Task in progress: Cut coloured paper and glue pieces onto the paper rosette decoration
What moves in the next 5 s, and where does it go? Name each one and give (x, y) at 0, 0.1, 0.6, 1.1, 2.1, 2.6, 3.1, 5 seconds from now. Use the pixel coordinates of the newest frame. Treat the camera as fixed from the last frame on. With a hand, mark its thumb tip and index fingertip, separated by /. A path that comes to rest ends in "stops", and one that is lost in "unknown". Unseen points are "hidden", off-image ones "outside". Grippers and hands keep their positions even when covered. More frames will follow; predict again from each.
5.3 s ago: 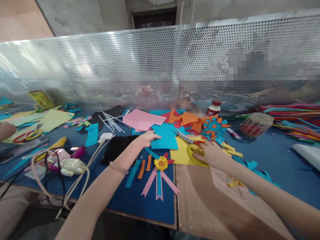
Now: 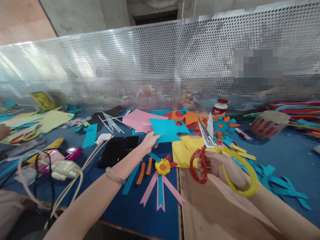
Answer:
scissors with red and yellow handles: (216, 156) (217, 156) (216, 156) (217, 156) (198, 154) (199, 154) stops
large blue paper sheet with round hole: (167, 130) (168, 129) (167, 127) (164, 113) (174, 82) (180, 82) (182, 82) (186, 81)
left hand: (163, 135)/(161, 136) (163, 134)/(161, 136) (162, 133)/(160, 135) (157, 122)/(152, 128) (164, 98)/(162, 106) (168, 101)/(160, 113) (171, 102)/(158, 115) (171, 100)/(159, 114)
right hand: (205, 152)/(202, 163) (204, 152)/(201, 163) (204, 152)/(199, 158) (204, 153)/(202, 159) (188, 149)/(188, 144) (188, 149)/(187, 151) (188, 150)/(187, 150) (190, 147)/(193, 155)

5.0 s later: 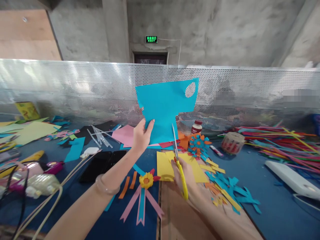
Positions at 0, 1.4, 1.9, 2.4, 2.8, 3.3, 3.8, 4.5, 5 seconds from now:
large blue paper sheet with round hole: (165, 109) (162, 131) (159, 119) (160, 115) (162, 115) stops
left hand: (154, 121)/(145, 130) (152, 128)/(151, 133) (152, 127)/(148, 134) (153, 124)/(151, 131) (155, 124)/(153, 131) (156, 124)/(154, 130) (157, 125)/(156, 130) (157, 125)/(155, 132) (156, 124)/(152, 132)

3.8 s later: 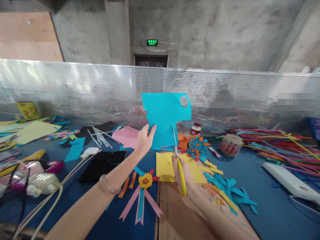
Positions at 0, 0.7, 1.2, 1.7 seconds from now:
scissors with red and yellow handles: (178, 162) (178, 162) (181, 162) (185, 163)
large blue paper sheet with round hole: (164, 117) (164, 118) (163, 118) (150, 106)
left hand: (157, 126)/(156, 131) (157, 126)/(154, 133) (156, 125)/(152, 133) (141, 115)/(142, 114)

